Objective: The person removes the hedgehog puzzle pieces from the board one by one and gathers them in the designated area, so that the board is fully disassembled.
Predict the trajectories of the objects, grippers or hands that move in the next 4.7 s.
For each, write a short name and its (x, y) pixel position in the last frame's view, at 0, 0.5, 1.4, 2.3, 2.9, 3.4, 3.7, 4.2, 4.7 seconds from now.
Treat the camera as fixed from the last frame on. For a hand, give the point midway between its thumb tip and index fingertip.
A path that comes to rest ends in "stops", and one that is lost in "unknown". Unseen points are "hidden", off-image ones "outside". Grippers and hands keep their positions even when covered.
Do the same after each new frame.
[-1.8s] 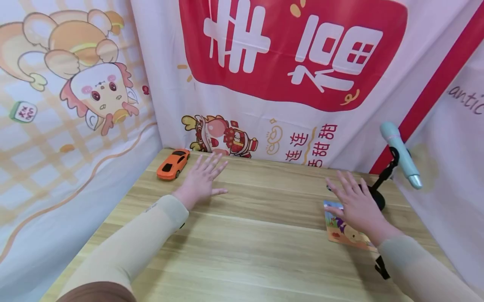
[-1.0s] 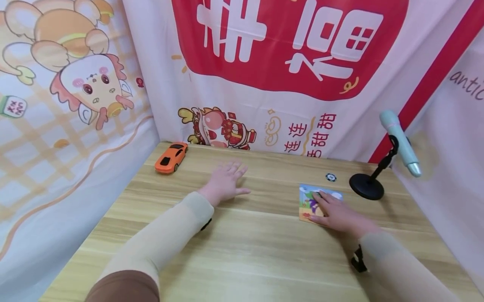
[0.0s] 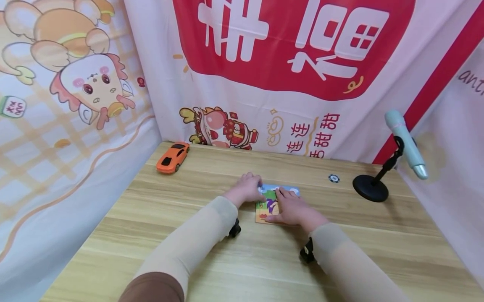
blue and green corner puzzle piece: (264, 190) (265, 189) (205, 177) (200, 179) stops
left hand: (261, 192) (261, 188) (198, 171) (260, 185) (268, 192) stops
right hand: (267, 202) (267, 202) (266, 202) (267, 203) (270, 201) (278, 202) (279, 200) (274, 201) (275, 210)

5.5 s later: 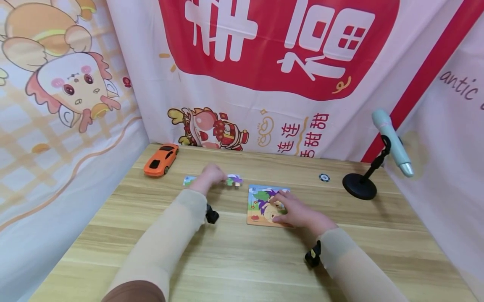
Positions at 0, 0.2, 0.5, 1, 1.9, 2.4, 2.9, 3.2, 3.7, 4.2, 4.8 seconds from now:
green and purple edge puzzle piece: (234, 180) (218, 182) stops
blue and pink corner puzzle piece: (283, 191) (283, 191) (283, 191) (283, 191) (284, 194) (283, 194) (284, 196) (284, 196) (247, 177) (239, 185) (238, 184)
left hand: (222, 178) (206, 177) (203, 177) (234, 178) (273, 198) (274, 198) (275, 198) (274, 195) (240, 180) (231, 185) (252, 201)
right hand: (266, 211) (267, 210) (267, 211) (267, 210) (280, 201) (277, 206) (275, 220) stops

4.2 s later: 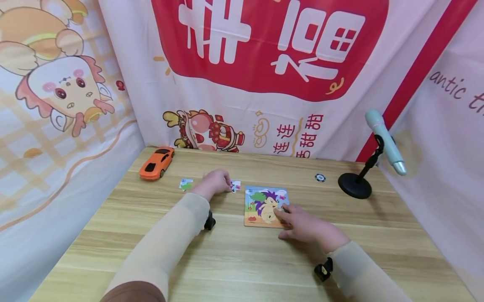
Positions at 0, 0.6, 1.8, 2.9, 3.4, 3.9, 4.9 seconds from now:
puzzle piece with purple spikes: (253, 206) (253, 206) (254, 203) (255, 198) (211, 208) (180, 207) (179, 207)
left hand: (227, 187) (249, 202) (248, 202) (246, 190) (204, 199) (172, 200) (249, 202)

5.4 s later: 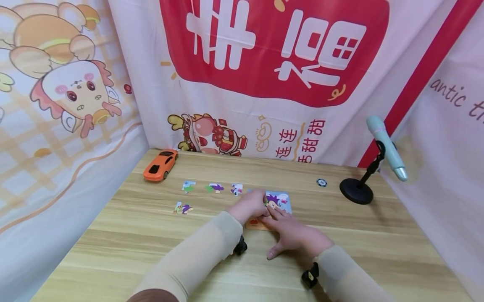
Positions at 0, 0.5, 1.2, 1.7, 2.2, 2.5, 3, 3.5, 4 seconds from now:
cream hedgehog face puzzle piece: hidden (271, 209) (271, 208) (241, 204) (209, 207) stops
left hand: (263, 208) (264, 208) (263, 201) (235, 195) (204, 199) (205, 201) (238, 197) (272, 209) (273, 210)

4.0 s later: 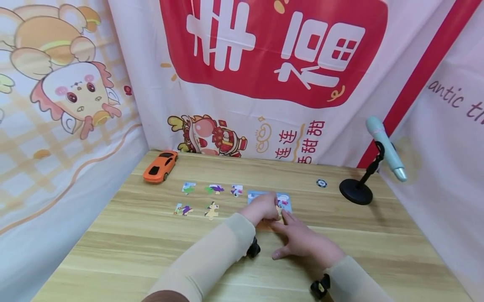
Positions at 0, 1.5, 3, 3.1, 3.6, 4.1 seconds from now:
cream and blue edge puzzle piece: (280, 211) (268, 202) hidden hidden hidden hidden
left hand: (274, 211) (261, 195) (251, 220) stops

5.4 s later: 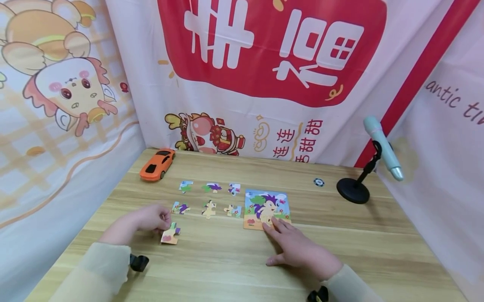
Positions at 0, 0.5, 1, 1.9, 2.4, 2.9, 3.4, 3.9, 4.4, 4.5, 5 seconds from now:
yellow-orange edge puzzle piece: hidden hidden hidden (267, 221) (269, 221) (269, 220) (269, 216) (229, 208) (204, 231) stops
left hand: (166, 225) (177, 215) (248, 214) (260, 220) (260, 220) (260, 218) (261, 210) (222, 200) (198, 221) (198, 224) (211, 213)

